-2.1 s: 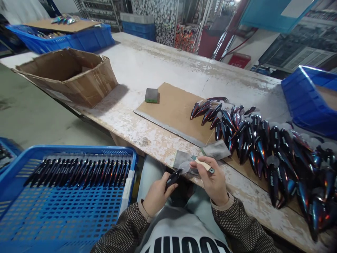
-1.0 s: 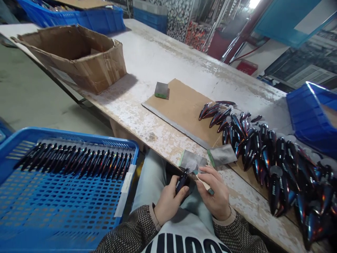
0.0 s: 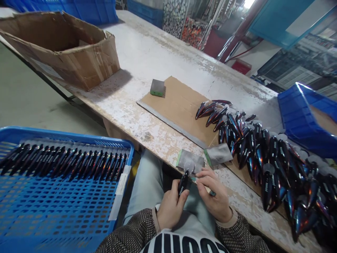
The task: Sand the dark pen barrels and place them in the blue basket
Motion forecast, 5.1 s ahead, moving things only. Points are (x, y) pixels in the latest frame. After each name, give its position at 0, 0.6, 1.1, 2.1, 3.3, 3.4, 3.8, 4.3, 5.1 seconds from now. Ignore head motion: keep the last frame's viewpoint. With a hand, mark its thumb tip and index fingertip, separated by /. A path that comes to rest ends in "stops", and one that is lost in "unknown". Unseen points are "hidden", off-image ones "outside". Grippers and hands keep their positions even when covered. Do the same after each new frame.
dark glossy lure-shaped barrel: (183, 183) (183, 182) (184, 182) (181, 175) (182, 176) (178, 180) (182, 172) stops
slim craft knife: (207, 189) (207, 183) (210, 185) (218, 140) (193, 139) hidden hidden hidden hidden
gray and green sanding sponge: (218, 155) (218, 155) (218, 155) (211, 153) (191, 153) (177, 163) (190, 151) (200, 149) (192, 145)
left hand: (186, 190)/(184, 186) (187, 189)/(184, 186) (189, 190)/(186, 186) (181, 182)/(178, 178) (180, 184)/(176, 180) (180, 183)/(176, 179) (180, 182)/(176, 179) (179, 181)/(175, 179) (180, 181)/(178, 181)
right hand: (200, 182)/(196, 185) (201, 178)/(198, 178) (203, 180)/(200, 177) (209, 149)/(210, 139) (184, 155)/(183, 147) (181, 158)/(180, 149) (184, 155)/(183, 147) (194, 146)/(194, 140) (189, 150)/(190, 148)

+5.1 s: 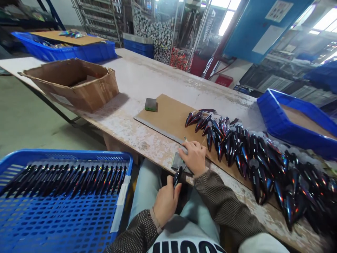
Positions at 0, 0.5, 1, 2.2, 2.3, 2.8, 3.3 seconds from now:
dark glossy lure-shaped barrel: (177, 177) (178, 182) (177, 184) (176, 183) (176, 182) (186, 186) (196, 201)
gray and green sanding sponge: (185, 152) (187, 167) (198, 151) (181, 161) (185, 152) (197, 150) (203, 152)
left hand: (177, 186)/(176, 187) (178, 187)/(177, 188) (177, 177)/(183, 187) (175, 175)/(179, 187) (176, 174)/(179, 187) (183, 173)/(190, 193) (193, 185)/(195, 204)
right hand: (182, 156)/(183, 154) (182, 159)/(182, 156) (194, 147)/(195, 144) (177, 156)/(179, 153) (179, 152)/(181, 149) (195, 148)/(195, 146) (204, 148)/(202, 145)

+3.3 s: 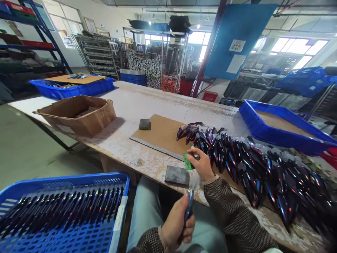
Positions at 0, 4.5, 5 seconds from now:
dark glossy lure-shaped barrel: (189, 207) outside outside
left hand: (183, 191)/(189, 211) outside (104, 241)/(106, 239)

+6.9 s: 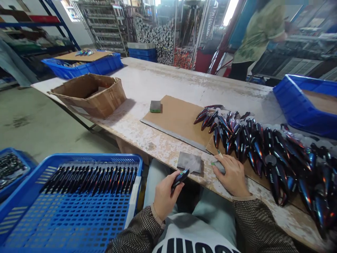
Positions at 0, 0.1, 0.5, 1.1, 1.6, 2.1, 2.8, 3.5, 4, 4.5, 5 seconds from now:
slim craft knife: hidden (219, 155) (211, 152) hidden hidden hidden hidden hidden hidden hidden hidden
gray and green sanding sponge: (220, 167) (220, 168) (217, 163) (185, 154) (183, 157) (185, 153) (188, 157) (187, 148) (188, 165) (197, 149) (183, 159)
left hand: (180, 184)/(180, 173) (180, 184)/(180, 174) (180, 182)/(178, 177) (181, 184)/(179, 183) (182, 184)/(179, 184) (182, 184)/(179, 183) (182, 183)/(179, 183) (183, 183)/(180, 183) (183, 184)/(181, 184) (183, 171)/(189, 182) (184, 170)/(190, 181)
right hand: (215, 165)/(215, 158) (215, 165)/(215, 158) (211, 159)/(211, 152) (180, 154)/(180, 150) (180, 153)/(180, 150) (178, 156)/(178, 151) (185, 156)/(185, 153) (185, 150)/(186, 150) (184, 156)/(185, 153) (192, 144)/(193, 143) (182, 150)/(183, 148)

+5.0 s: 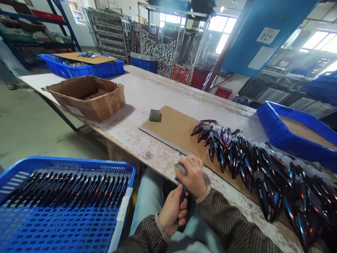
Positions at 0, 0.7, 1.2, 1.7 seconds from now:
dark glossy lure-shaped barrel: (183, 193) (181, 187) (187, 189) (203, 210)
gray and green sanding sponge: (182, 169) (186, 162) (195, 158) (204, 160)
left hand: (183, 180)/(188, 193) (182, 181)/(183, 195) (183, 180)/(191, 195) (197, 191)/(199, 209)
right hand: (181, 160)/(182, 158) (181, 161)/(183, 159) (191, 156)/(192, 155) (201, 156)/(199, 156)

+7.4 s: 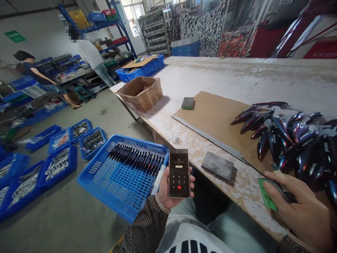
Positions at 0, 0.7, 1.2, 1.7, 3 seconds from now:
slim craft knife: (277, 171) (255, 165) (240, 161) (249, 160) (252, 154)
gray and green sanding sponge: (275, 194) (264, 185) (294, 191) (294, 191) hidden
smartphone: (179, 174) (189, 180) (218, 192) (225, 186) (231, 181)
left hand: (170, 166)/(191, 169) (178, 172)/(196, 178) (201, 175)/(225, 188) (226, 209)/(223, 186) (214, 176)/(225, 175)
right hand: (267, 183)/(266, 177) (257, 177)/(259, 169) (237, 165)/(228, 163) (247, 162)/(238, 162) (252, 158)/(242, 155)

